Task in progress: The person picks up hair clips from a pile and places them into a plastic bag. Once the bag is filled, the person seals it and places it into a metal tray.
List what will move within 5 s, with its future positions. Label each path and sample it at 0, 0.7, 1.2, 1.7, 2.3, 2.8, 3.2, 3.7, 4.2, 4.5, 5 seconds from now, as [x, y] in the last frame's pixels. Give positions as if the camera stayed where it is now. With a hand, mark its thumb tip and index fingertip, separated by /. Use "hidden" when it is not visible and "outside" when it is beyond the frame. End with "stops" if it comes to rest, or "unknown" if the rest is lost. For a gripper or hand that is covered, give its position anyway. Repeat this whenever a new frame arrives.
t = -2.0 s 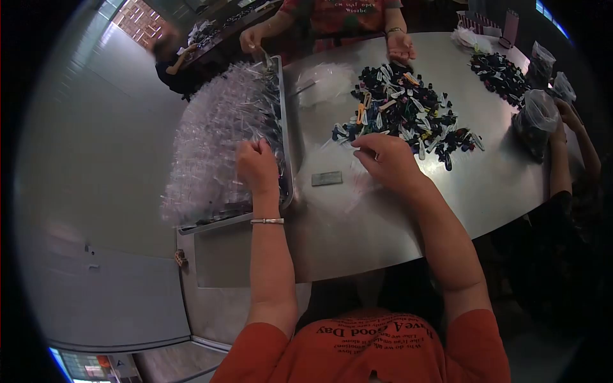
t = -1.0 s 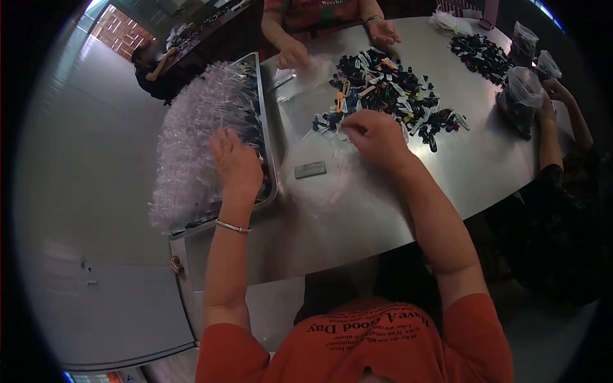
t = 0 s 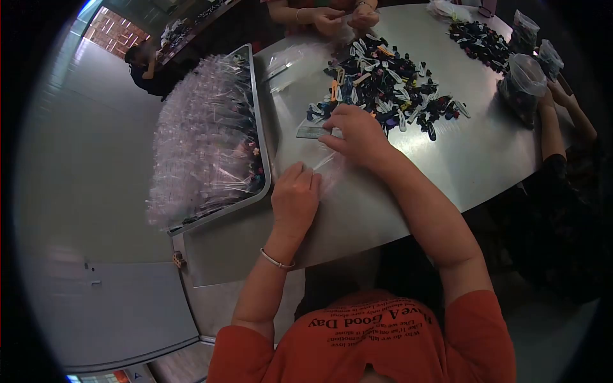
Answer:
flat metal weight: [313, 132] [316, 154] [320, 161] stops
small clear plastic bag: [317, 167] [291, 159] [314, 125] [314, 139] [296, 135] [308, 142] [303, 147] [300, 145] [301, 152] [311, 155] [302, 152]
left hand: [316, 177]/[311, 175] [282, 163]/[282, 157] [303, 130]/[299, 124] [298, 132]/[305, 132] [288, 132]/[299, 137] [293, 133]/[310, 136] [282, 133]/[305, 119] [283, 132]/[307, 120] [280, 133]/[301, 126] [288, 134]/[308, 127] [282, 137]/[303, 124]
right hand: [325, 140]/[328, 128] [322, 155]/[325, 144] [319, 134]/[317, 128] [317, 130]/[317, 136] [325, 128]/[317, 105] [322, 137]/[314, 124] [316, 148]/[308, 131] [316, 151]/[308, 145] [310, 146]/[307, 138] [313, 151]/[310, 141] [317, 153]/[307, 145]

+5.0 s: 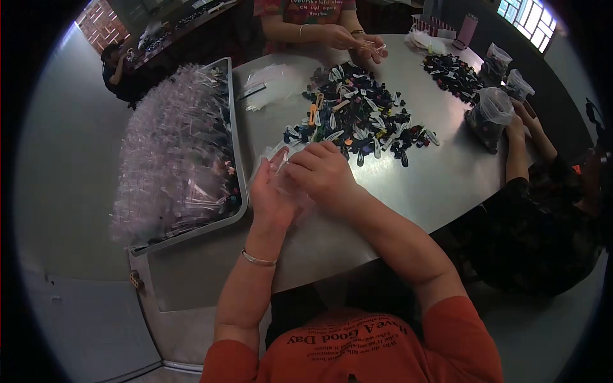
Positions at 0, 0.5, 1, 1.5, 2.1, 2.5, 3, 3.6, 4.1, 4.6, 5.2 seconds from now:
white snap hair clip: hidden hidden hidden hidden [331, 163] [319, 174] [291, 177] [282, 174] [282, 176] [290, 176] [281, 174]
grey snap hair clip: hidden hidden hidden hidden hidden hidden hidden [328, 151] [330, 174] [288, 180] hidden
left hand: [264, 158]/[286, 147] [270, 156]/[291, 150] [254, 156]/[279, 153] [243, 155]/[269, 153] [248, 154]/[273, 152] [246, 154]/[273, 152] [256, 159]/[285, 154] [249, 159]/[277, 151] [251, 161]/[278, 154] [259, 160]/[294, 154] [255, 162]/[283, 157]
right hand: [301, 177]/[292, 168] [297, 168]/[298, 161] [297, 172]/[295, 157] [369, 133]/[370, 129] [330, 166]/[336, 161] [329, 182]/[332, 177] [304, 183]/[304, 180] [326, 156]/[333, 146] [337, 175]/[338, 169] [302, 183]/[299, 180] [351, 168]/[354, 161]

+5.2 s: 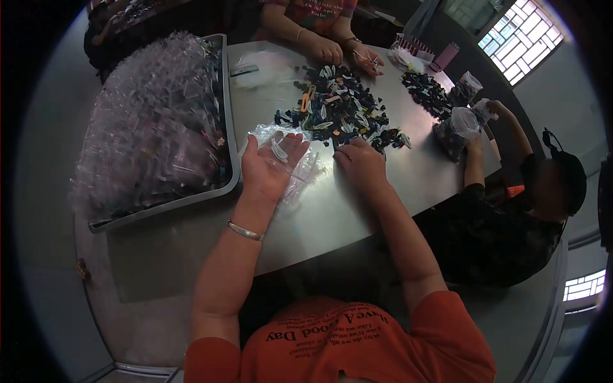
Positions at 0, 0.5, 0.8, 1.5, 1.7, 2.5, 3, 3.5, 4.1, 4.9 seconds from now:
small clear plastic bag: [282, 153] [290, 158] [293, 157] [284, 156] [280, 154] [285, 157] [283, 156] stops
white snap hair clip: [278, 150] [286, 153] [292, 155] [282, 151] [278, 150] [283, 153] [281, 152] [282, 152] hidden hidden
dark snap hair clip: [338, 147] [320, 172] [287, 167] [277, 166] [274, 164] [276, 166] [276, 165] [278, 166] hidden hidden
small dark claw clip: hidden hidden hidden hidden hidden hidden hidden [389, 137] [299, 155] [291, 158]
left hand: [251, 135]/[283, 133] [256, 136]/[293, 135] [265, 134]/[303, 134] [253, 135]/[289, 134] [250, 135]/[285, 133] [255, 134]/[290, 136] [254, 133]/[289, 135] [255, 134]/[289, 134] [253, 141]/[285, 132] [253, 140]/[288, 132]
right hand: [340, 155]/[342, 149] [339, 174]/[342, 172] [308, 171]/[305, 167] [372, 153]/[374, 147] [380, 151]/[379, 145] [379, 148]/[382, 141] [377, 141]/[377, 133] [392, 139]/[389, 137] [306, 162]/[298, 150] [406, 147]/[406, 143]

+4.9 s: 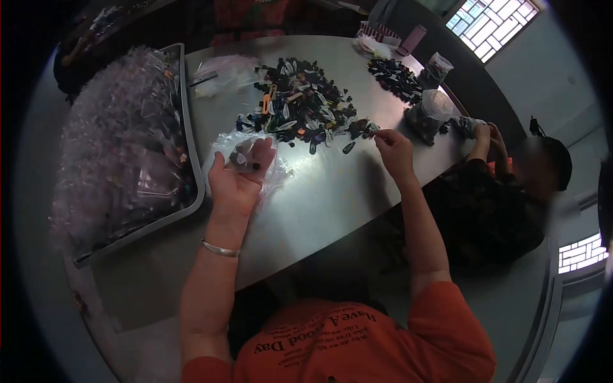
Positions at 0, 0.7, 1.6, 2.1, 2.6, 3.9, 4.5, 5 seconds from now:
small clear plastic bag: [248, 160] [248, 159] [245, 156] [248, 158] [254, 159] [265, 132] [245, 133] [164, 105]
small dark hair clip: hidden [355, 136] [313, 139] hidden hidden hidden hidden hidden
small dark hair clip: hidden hidden hidden [353, 131] [310, 153] hidden hidden hidden
left hand: [215, 152]/[249, 139] [214, 149]/[247, 139] [211, 152]/[246, 138] [218, 147]/[249, 140] [218, 150]/[250, 140] [242, 142]/[234, 129] [245, 134]/[241, 135] [167, 101]/[164, 104]
right hand: [377, 138]/[376, 133] [356, 137]/[360, 131] [323, 143]/[323, 137] [357, 134]/[360, 129] [317, 161]/[314, 151] [286, 111]/[270, 100] [301, 124]/[298, 112] [301, 142]/[298, 135]

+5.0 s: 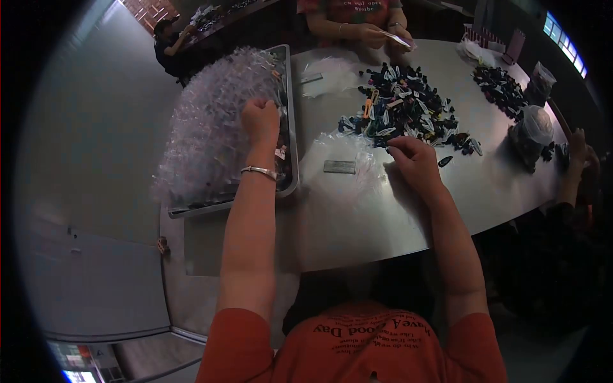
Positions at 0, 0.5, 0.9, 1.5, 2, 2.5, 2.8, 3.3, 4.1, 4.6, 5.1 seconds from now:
flat metal weight: [339, 167] [339, 167] [342, 167] [357, 152] [363, 168] hidden hidden hidden hidden hidden hidden
small clear plastic bag: [267, 103] [263, 91] hidden hidden hidden hidden hidden hidden hidden hidden hidden
small clear plastic bag: hidden hidden hidden [337, 174] [358, 151] [375, 147] [367, 151] [363, 152] [357, 167] [369, 166] [368, 170]
left hand: [270, 100]/[268, 102] [267, 103]/[262, 97] [323, 159]/[323, 155] [335, 182]/[331, 180] [360, 158]/[357, 151] [372, 151]/[370, 148] [353, 142]/[358, 151] [354, 147]/[358, 158] [342, 148]/[363, 141] [349, 148]/[367, 145] [350, 145]/[370, 144]
right hand: [393, 150]/[391, 143] [395, 157]/[393, 152] [355, 180]/[352, 169] [368, 163]/[371, 155] [379, 148]/[373, 154] [386, 140]/[382, 147] [395, 134]/[379, 144] [380, 153]/[377, 137] [368, 162]/[372, 159] [370, 163]/[377, 161] [371, 164]/[379, 161]

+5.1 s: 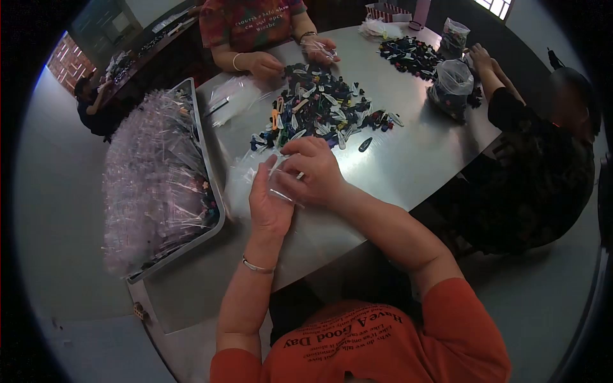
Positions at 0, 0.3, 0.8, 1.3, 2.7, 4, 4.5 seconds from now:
small clear plastic bag: [284, 182] [284, 185] [279, 186] [276, 185] [269, 184] [263, 181] [264, 181]
white snap hair clip: hidden hidden [391, 121] [393, 119] [250, 188] stops
left hand: [259, 164]/[279, 155] [258, 164]/[278, 159] [253, 166]/[271, 166] [249, 164]/[268, 164] [238, 169]/[270, 162] [231, 171]/[264, 162] [229, 172]/[261, 161]
right hand: [285, 175]/[291, 169] [285, 175]/[292, 171] [350, 145]/[351, 136] [398, 123]/[401, 123] [275, 187]/[269, 182] [360, 153]/[368, 145] [378, 146]/[373, 138]

